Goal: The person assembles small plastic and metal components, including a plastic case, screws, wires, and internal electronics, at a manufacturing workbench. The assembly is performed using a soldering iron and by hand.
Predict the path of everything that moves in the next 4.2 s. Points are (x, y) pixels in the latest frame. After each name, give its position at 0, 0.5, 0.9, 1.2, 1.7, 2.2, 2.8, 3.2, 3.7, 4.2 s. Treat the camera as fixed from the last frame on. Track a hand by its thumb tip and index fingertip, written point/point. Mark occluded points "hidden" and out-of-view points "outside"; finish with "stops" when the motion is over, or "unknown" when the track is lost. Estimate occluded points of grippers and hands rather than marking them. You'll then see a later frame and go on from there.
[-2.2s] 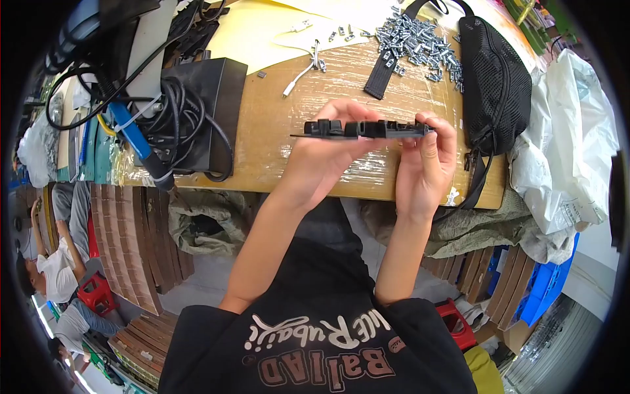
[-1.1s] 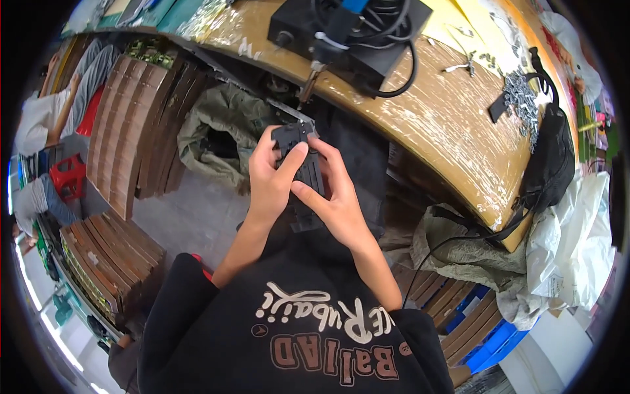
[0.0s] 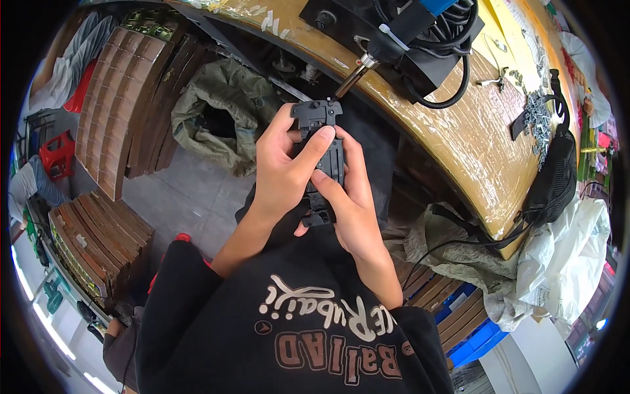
black plastic toy car chassis: (320, 163) (318, 160) (318, 154) (318, 151) (314, 149) (434, 222) (486, 273) hidden hidden hidden
left hand: (327, 130)/(324, 115) (326, 130)/(323, 117) (324, 121)/(321, 108) (323, 121)/(319, 105) (318, 122)/(314, 107) (398, 198)/(402, 190) (502, 118)/(503, 112) (501, 116)/(500, 111) (497, 69)/(506, 49) outside
right hand: (317, 176)/(326, 131) (316, 171)/(327, 127) (314, 164)/(323, 124) (313, 164)/(323, 122) (311, 162)/(321, 121) (426, 221)/(443, 218) (481, 270)/(486, 282) (423, 269)/(432, 254) (520, 143)/(526, 135) (525, 130)/(527, 135)

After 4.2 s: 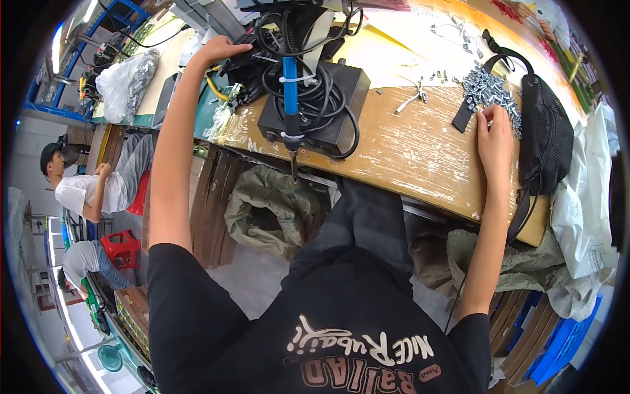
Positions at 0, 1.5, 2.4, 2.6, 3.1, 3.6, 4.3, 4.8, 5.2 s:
black plastic toy car chassis: hidden (460, 151) (443, 141) (439, 144) (441, 145) (442, 151) (442, 151) (442, 154) (462, 162)
small silver metal part: hidden (511, 146) (486, 134) (485, 135) (483, 136) (484, 139) (482, 141) (481, 140) (497, 152)
left hand: (249, 49)/(228, 50) (443, 170)/(445, 147) (434, 159)/(430, 138) (424, 158)/(424, 137) (431, 161)/(429, 143) (433, 167)/(435, 148) (433, 168)/(437, 148) (435, 170)/(439, 150) (424, 170)/(453, 159)
right hand: (483, 113)/(489, 116) (509, 146)/(514, 148) (488, 141)/(494, 132) (488, 144)/(493, 136) (488, 146)/(493, 139) (487, 145)/(493, 139) (484, 145)/(502, 123) (482, 145)/(499, 124) (495, 156)/(492, 143)

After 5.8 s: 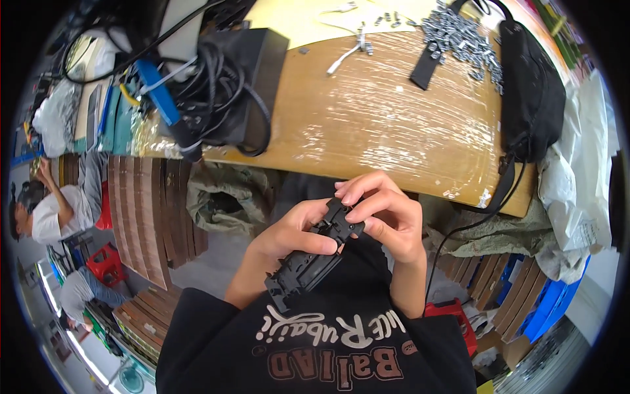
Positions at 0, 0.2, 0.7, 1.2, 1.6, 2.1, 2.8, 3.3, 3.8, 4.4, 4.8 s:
black plastic toy car chassis: (314, 255) (296, 243) (245, 227) (245, 228) (246, 226) (243, 223) (241, 222) (244, 226) (296, 223) (478, 254) (499, 230)
left hand: (328, 251)/(353, 226) (309, 225)/(311, 203) (241, 205)/(235, 196) (241, 205)/(231, 194) (242, 206)/(233, 195) (239, 202)/(231, 191) (240, 203)/(231, 189) (242, 207)/(232, 193) (292, 204)/(282, 194) (373, 169)/(384, 155) (352, 97)/(357, 88)
right hand: (362, 226)/(351, 220) (326, 214)/(320, 195) (255, 250)/(260, 214) (255, 251)/(261, 212) (257, 248)/(261, 210) (254, 246)/(259, 207) (255, 245)/(257, 208) (258, 249)/(260, 213) (311, 238)/(307, 215) (480, 256)/(489, 256) (506, 227)/(510, 226)

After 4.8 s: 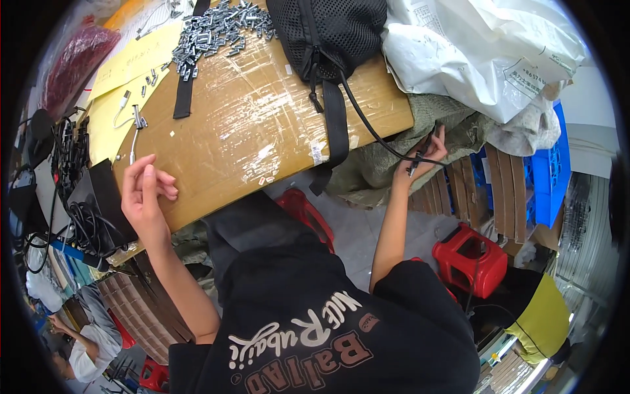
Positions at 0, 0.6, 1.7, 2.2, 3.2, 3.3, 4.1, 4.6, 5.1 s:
black plastic toy car chassis: hidden hidden hidden (47, 267) (176, 182) (177, 182) (180, 164) stops
small silver metal part: hidden hidden hidden (235, 59) (228, 56) (227, 55) (209, 94) (195, 138) (193, 144)
left hand: (150, 168)/(154, 156) (153, 163)/(157, 154) (75, 207)/(64, 188) (48, 255)/(37, 254) (164, 158)/(168, 157) (164, 160)/(168, 159) (163, 159)/(163, 154) (168, 162)/(164, 149) (168, 161)/(163, 146)
right hand: (428, 142)/(433, 138) (339, 234)/(342, 221) (255, 54)/(253, 46) (237, 66)/(244, 57) (234, 59)/(233, 52) (234, 59)/(232, 51) (209, 101)/(210, 90) (199, 145)/(197, 133) (196, 151)/(195, 139)

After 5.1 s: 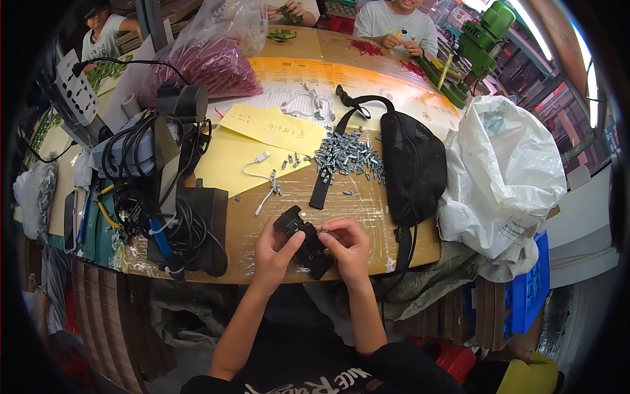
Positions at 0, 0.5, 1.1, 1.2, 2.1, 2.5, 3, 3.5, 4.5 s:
black plastic toy car chassis: (305, 241) (305, 242) (307, 242) (306, 242) (299, 241) (302, 243) (302, 242) (289, 226) (293, 236)
small silver metal part: (321, 230) (322, 231) hidden hidden (336, 226) (335, 228) (333, 229) (330, 237) (336, 224)
left hand: (301, 233)/(295, 219) (301, 233)/(296, 220) (302, 234)/(297, 220) (303, 233)/(297, 219) (304, 236)/(289, 214) (309, 240)/(295, 218) (311, 240)/(296, 220) (294, 230)/(279, 211) (304, 234)/(308, 221)

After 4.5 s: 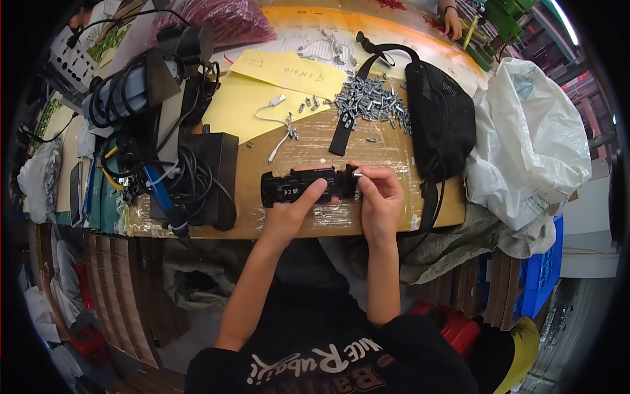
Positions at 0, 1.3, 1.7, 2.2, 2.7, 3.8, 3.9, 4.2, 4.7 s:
black plastic toy car chassis: (309, 186) (329, 200) (334, 201) (333, 204) (333, 203) (329, 200) stops
small silver metal part: (357, 174) (351, 184) (347, 177) (345, 182) (345, 182) (335, 176) stops
left hand: (322, 184)/(326, 170) (340, 200)/(331, 182) (346, 202)/(341, 186) (347, 206)/(344, 186) (345, 206)/(342, 189) (339, 200)/(337, 186) stops
right hand: (357, 180)/(363, 174) (356, 188)/(361, 182) (353, 182)/(354, 174) (353, 185)/(353, 178) (353, 184)/(354, 177) (345, 174)/(347, 168) stops

